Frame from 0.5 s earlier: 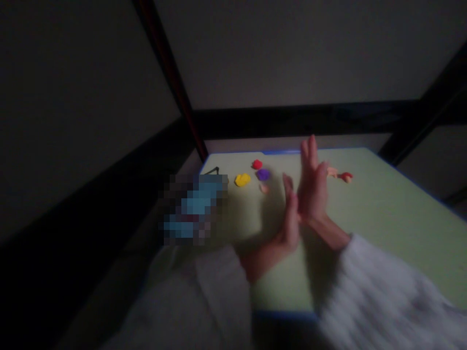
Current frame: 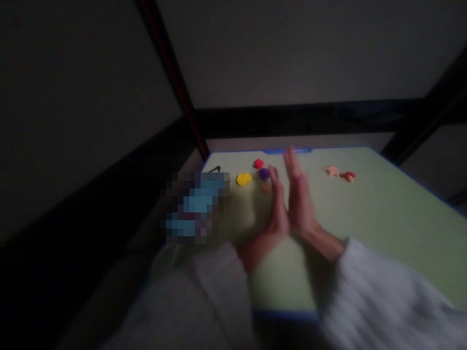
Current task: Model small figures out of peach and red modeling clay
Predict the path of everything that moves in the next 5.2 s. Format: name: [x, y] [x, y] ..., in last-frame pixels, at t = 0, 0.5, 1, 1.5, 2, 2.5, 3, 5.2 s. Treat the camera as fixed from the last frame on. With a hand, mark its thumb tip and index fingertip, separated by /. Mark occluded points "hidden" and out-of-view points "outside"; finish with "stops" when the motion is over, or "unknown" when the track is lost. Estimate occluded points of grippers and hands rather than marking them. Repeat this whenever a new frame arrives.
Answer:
small peach clay piece: hidden hidden [283, 205] [273, 204] [272, 209] hidden hidden hidden
right hand: [299, 180]/[294, 151] [294, 172]/[288, 154] [312, 169]/[295, 157] [295, 230]/[278, 194] [290, 246]/[272, 203] [284, 247]/[267, 208] [284, 255]/[267, 204] [292, 180]/[294, 159]

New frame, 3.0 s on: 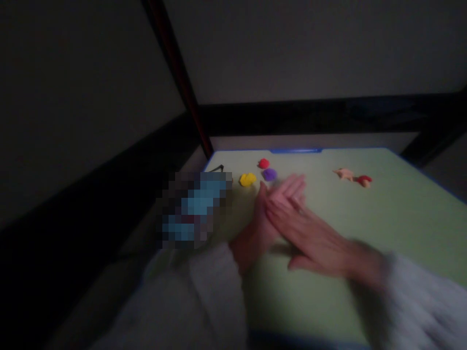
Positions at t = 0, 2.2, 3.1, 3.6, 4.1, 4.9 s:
right hand: [290, 267]/[272, 208] [300, 183]/[304, 159] [311, 176]/[313, 154] [296, 187]/[296, 165] [310, 195]/[306, 193] [306, 216]/[312, 216]

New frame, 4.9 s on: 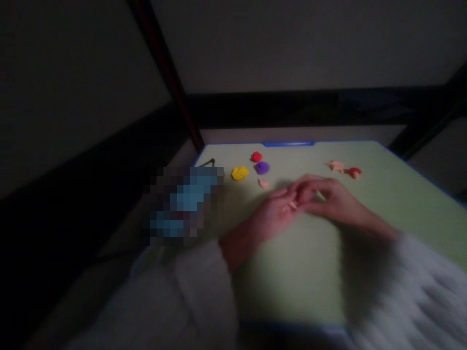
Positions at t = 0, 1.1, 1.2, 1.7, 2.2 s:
small peach clay piece: [293, 205] [292, 203] [291, 202] [294, 193] [294, 191]
left hand: [296, 194]/[303, 187] [296, 195]/[298, 192] [296, 193]/[298, 191] [290, 183]/[302, 186] [291, 187]/[292, 203]
right hand: [297, 208]/[303, 209] [290, 205]/[300, 207] [289, 207]/[296, 204] [295, 199]/[293, 196] [298, 189]/[300, 203]

